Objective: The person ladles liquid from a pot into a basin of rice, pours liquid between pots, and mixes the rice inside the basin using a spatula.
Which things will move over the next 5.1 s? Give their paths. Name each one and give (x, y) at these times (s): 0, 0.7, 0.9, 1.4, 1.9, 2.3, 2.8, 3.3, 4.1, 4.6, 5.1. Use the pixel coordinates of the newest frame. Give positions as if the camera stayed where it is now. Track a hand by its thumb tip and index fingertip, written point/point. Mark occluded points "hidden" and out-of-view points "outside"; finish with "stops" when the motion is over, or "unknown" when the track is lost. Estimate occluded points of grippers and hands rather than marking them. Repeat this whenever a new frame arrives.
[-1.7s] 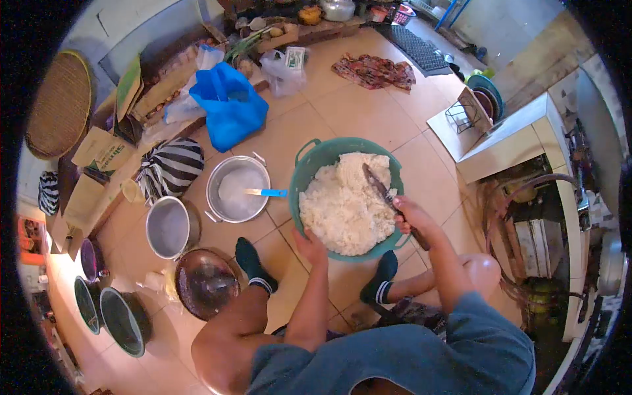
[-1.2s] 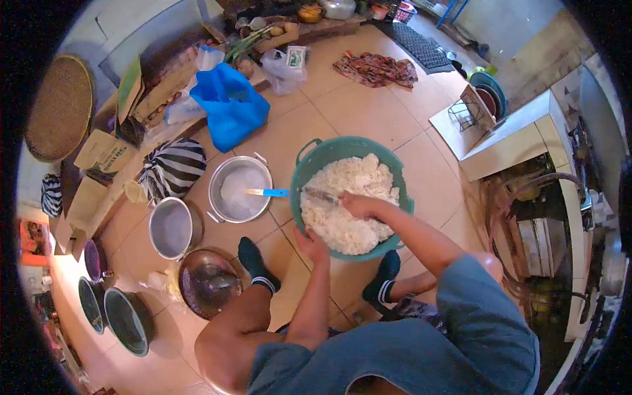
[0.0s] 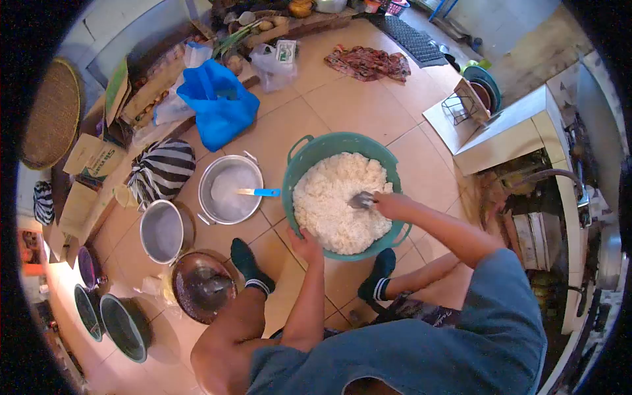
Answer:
dark rice spatula: (373, 200) (394, 199) (398, 206) (386, 220) (382, 219) (374, 221) stops
cream ladle with blue handle: (248, 192) (248, 192) (248, 192) (248, 192) (248, 192) (248, 192) (241, 194) (231, 190) (250, 192) (244, 205) (262, 204)
right hand: (373, 207)/(374, 199) (399, 196)/(398, 206) (407, 206)/(402, 209) (389, 231)/(391, 222) (383, 221)/(385, 210) (261, 210)/(262, 206) (237, 198)/(237, 194) (242, 215)/(230, 207) (253, 214)/(248, 203) (247, 215)/(245, 208) (283, 203)/(277, 201)

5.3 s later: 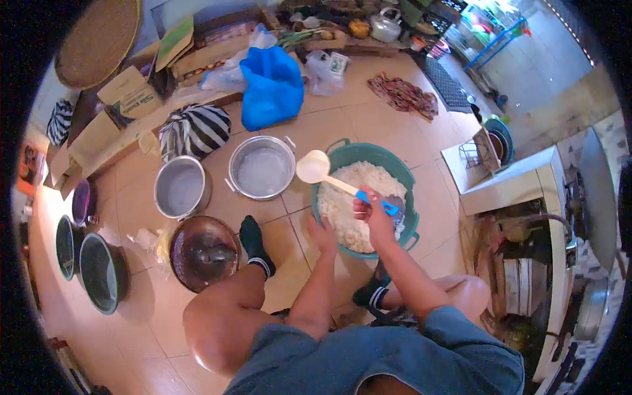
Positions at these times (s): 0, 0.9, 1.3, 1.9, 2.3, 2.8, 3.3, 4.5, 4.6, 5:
dark rice spatula: (394, 225) (394, 225) (394, 225) (394, 225) (393, 233) (413, 228) (387, 216) (393, 210) (395, 208) (409, 216)
cream ladle with blue handle: (342, 185) (391, 176) (285, 182) (271, 176) stops
left hand: (324, 216)/(318, 214) outside outside outside outside outside (318, 208)/(312, 202) (323, 234)/(313, 229) stops
right hand: (371, 193)/(363, 189) (397, 204)/(401, 190) (292, 188)/(293, 187) (388, 258)/(398, 241) (378, 266)/(391, 237) (423, 242)/(423, 231) (394, 222)/(392, 216) (408, 214)/(405, 216) (412, 213)/(407, 214) (414, 224)/(409, 219)

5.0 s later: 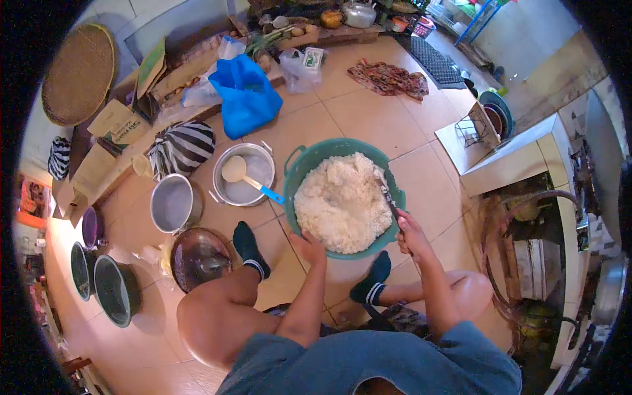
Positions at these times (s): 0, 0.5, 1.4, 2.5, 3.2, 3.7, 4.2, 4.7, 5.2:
dark rice spatula: (392, 207) (359, 226) (340, 230) (329, 228) (359, 234) (333, 206) (360, 196) (382, 197) (350, 227)
left hand: (303, 232)/(296, 231) (291, 214)/(288, 213) stops
right hand: (395, 217)/(392, 211) (369, 230)/(364, 226) (349, 236)/(345, 227) (345, 231)/(340, 226) (375, 242)/(368, 234) (345, 210)/(341, 206) (366, 207)/(367, 198) (389, 202)/(383, 199) (365, 229)/(356, 226)

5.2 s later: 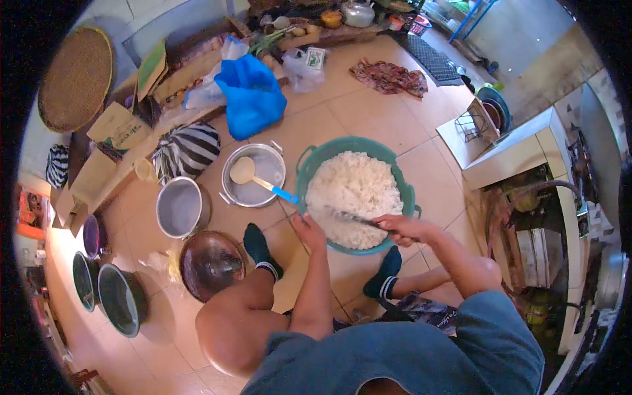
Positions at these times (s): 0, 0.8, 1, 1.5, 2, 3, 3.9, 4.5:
dark rice spatula: (369, 222) (389, 219) (361, 208) (398, 189) (380, 227) (420, 216) (372, 207) (355, 206)
right hand: (384, 223)/(374, 221) (398, 227)/(393, 221) (366, 212)/(366, 206) (406, 201)/(402, 195) (393, 233)/(386, 227) (439, 225)/(431, 217) (388, 216)/(384, 215) (360, 213)/(355, 205)

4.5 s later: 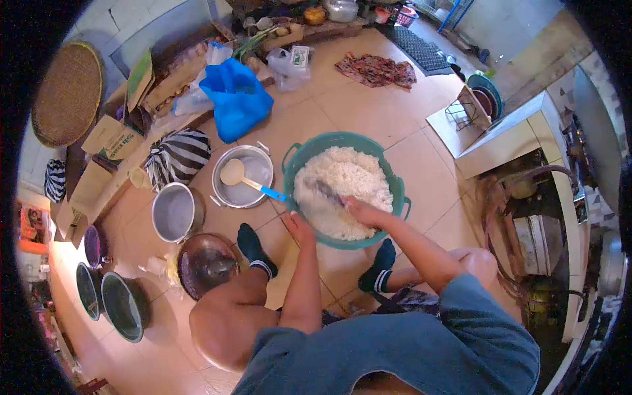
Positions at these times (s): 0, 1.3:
dark rice spatula: (342, 201) (372, 195)
right hand: (347, 208)/(342, 200) (376, 201)/(372, 198)

